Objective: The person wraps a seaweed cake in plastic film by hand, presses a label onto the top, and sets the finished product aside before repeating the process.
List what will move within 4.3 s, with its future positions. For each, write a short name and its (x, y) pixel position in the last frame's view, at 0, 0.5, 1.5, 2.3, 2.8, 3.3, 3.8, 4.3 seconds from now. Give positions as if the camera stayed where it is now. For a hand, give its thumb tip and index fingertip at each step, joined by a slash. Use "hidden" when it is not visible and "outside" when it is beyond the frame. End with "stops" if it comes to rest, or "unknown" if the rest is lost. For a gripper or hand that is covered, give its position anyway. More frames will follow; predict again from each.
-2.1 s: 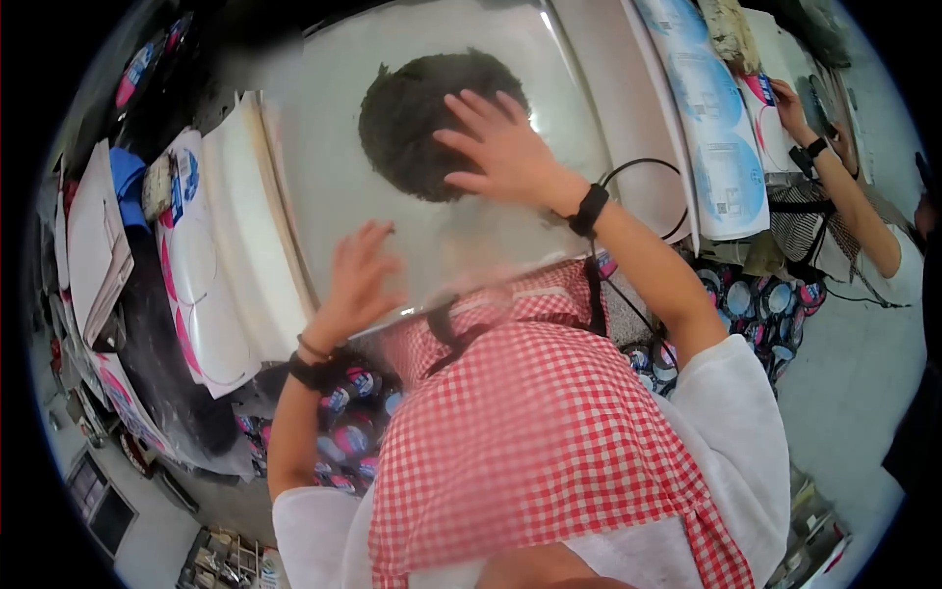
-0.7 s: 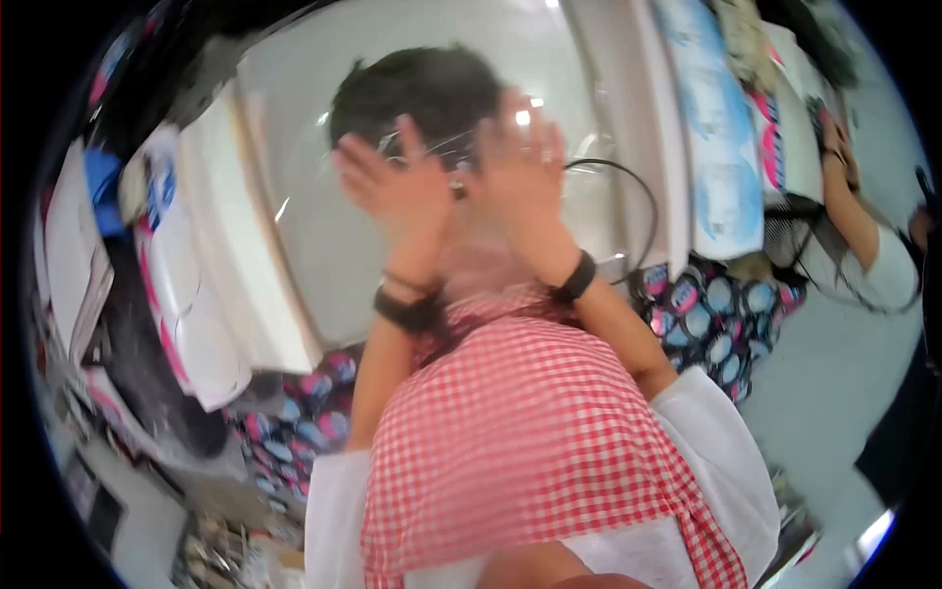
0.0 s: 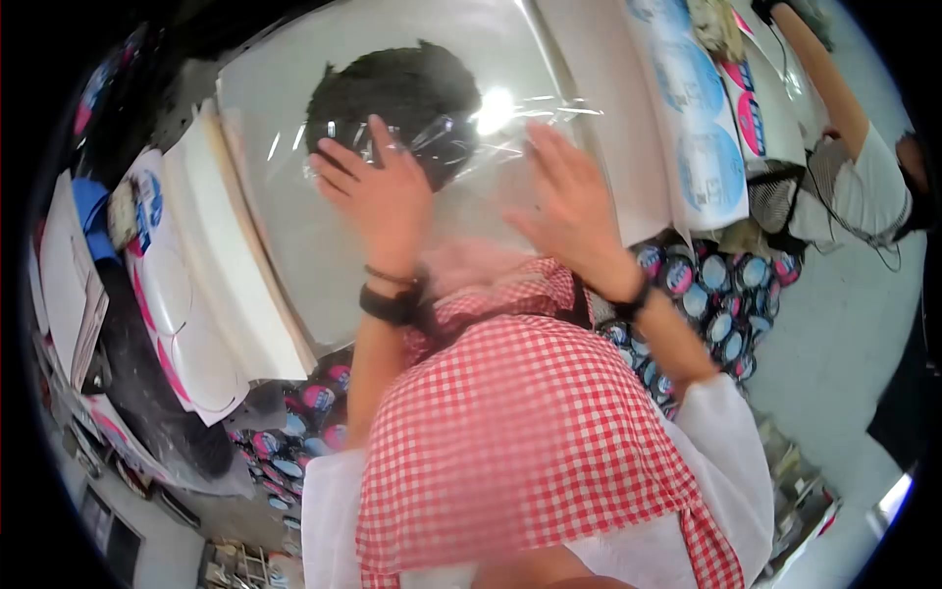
clear plastic film sheet: (405, 135) (390, 112) (385, 115) (384, 116) (385, 108) (392, 117) stops
left hand: (404, 153)/(375, 115) (405, 144)/(394, 111) (383, 149)/(364, 113) (383, 133)/(357, 89) (398, 111)/(409, 74) (413, 110)/(413, 91) stops
right hand: (527, 197)/(547, 139) (416, 142)/(411, 102) (401, 129)/(389, 96) (398, 118)/(381, 80) (413, 123)/(427, 71) (700, 189)/(700, 187) (687, 180)/(693, 175) (681, 186)/(685, 180)

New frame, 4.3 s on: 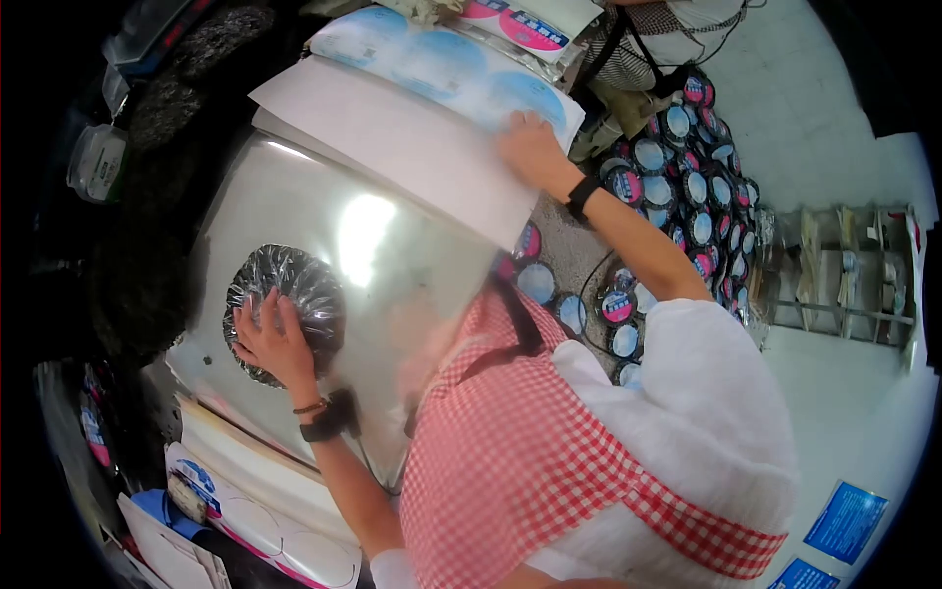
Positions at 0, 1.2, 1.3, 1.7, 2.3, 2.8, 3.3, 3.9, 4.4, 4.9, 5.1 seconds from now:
round dark seaweed cake: (284, 315) (283, 313) (280, 317) (273, 336) (269, 328) (260, 334) (269, 334) (266, 343) (270, 312) (269, 312) (275, 304)
clear plastic film sheet: (284, 315) (283, 313) (280, 317) (273, 336) (269, 328) (260, 334) (269, 334) (266, 343) (270, 312) (269, 312) (275, 304)
round blue label: (525, 106) (646, 37) (709, 37) (253, 309) (259, 328) (266, 319) (265, 332) hidden hidden hidden hidden
round pink and blue label: (197, 486) (197, 486) (197, 486) (197, 486) (197, 486) (197, 486) (197, 486) (197, 486) (195, 487) (181, 531) outside
white label backing sheet: (258, 523) (258, 523) (258, 523) (258, 523) (258, 523) (258, 523) (258, 523) (258, 523) (258, 523) (244, 518) (227, 517)
left hand: (282, 301)/(272, 290) (281, 301)/(245, 292) (280, 303)/(235, 302) (283, 310)/(258, 305) (285, 309)/(259, 301) (231, 350)/(216, 341) (225, 408)/(217, 376) (258, 495)/(258, 493) (209, 470)/(206, 472) (213, 569)/(204, 560) outside/(207, 580)
right hand: (516, 146)/(514, 139) (661, 64)/(663, 66) (669, 61)/(667, 56) (308, 310)/(270, 307) (246, 324)/(229, 299) (247, 333)/(227, 312) (273, 382)/(242, 363) (312, 347)/(277, 360) (322, 345)/(290, 342) (315, 298)/(279, 271) (308, 275)/(289, 229)

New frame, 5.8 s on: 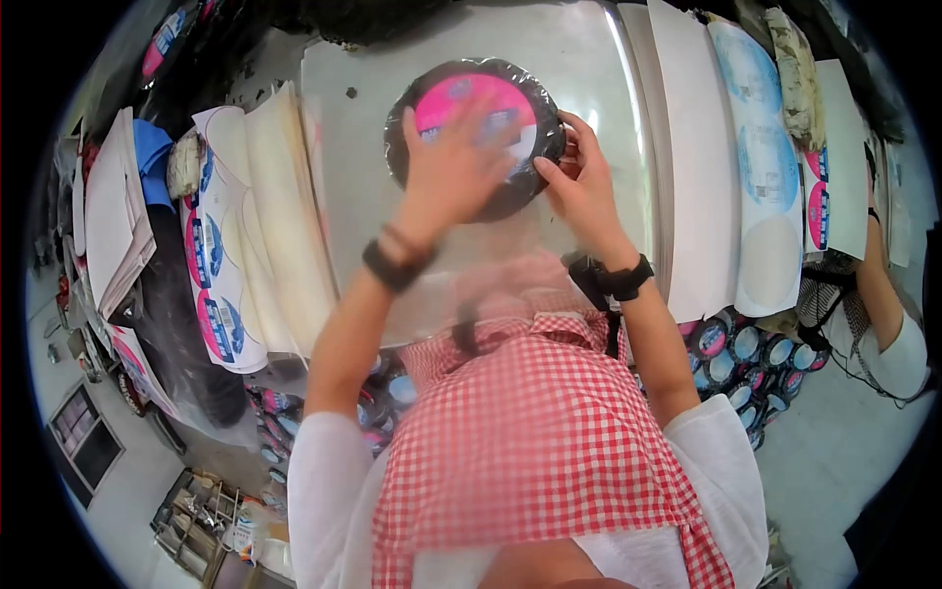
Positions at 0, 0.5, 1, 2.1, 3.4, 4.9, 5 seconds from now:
round dark seaweed cake: (474, 138) (166, 509) hidden hidden hidden hidden hidden
clear plastic film sheet: (474, 138) (166, 509) hidden hidden hidden hidden hidden
round dark seaweed cake: (380, 18) outside (399, 33) (482, 172) (476, 140) stops
clear plastic film sheet: (478, 169) (478, 169) (478, 169) (478, 169) (479, 151) (486, 146) (488, 149)
left hand: (496, 156)/(486, 111) (192, 411)/(142, 337) (363, 138)/(319, 118) (427, 313)/(415, 301) (487, 174)/(472, 130) (484, 157)/(459, 135) (488, 157)/(456, 136)
right hand: (537, 162)/(558, 114) (446, 12)/outside (454, 61)/(472, 37) (491, 211)/(484, 177) (489, 185)/(481, 142) (474, 146)/(478, 109) (475, 147)/(475, 110)

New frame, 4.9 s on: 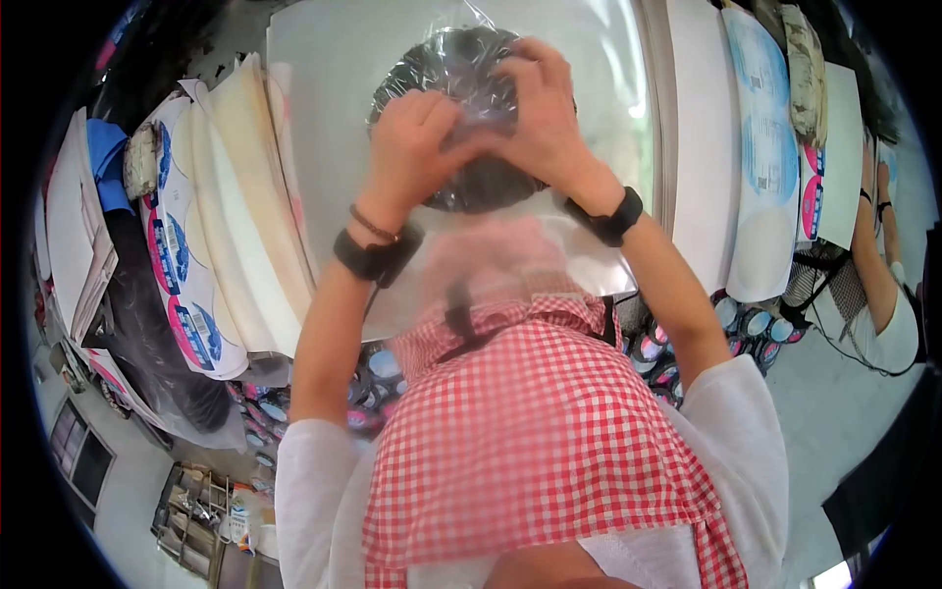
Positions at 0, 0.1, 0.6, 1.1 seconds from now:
clear plastic film sheet: (471, 115) (473, 118) (467, 121) (444, 122)
left hand: (485, 136)/(457, 112) (489, 136)/(453, 113) (498, 128)/(465, 84) (499, 116)/(509, 75)
right hand: (473, 123)/(481, 83) (474, 125)/(477, 83) (475, 123)/(477, 70) (490, 130)/(512, 70)

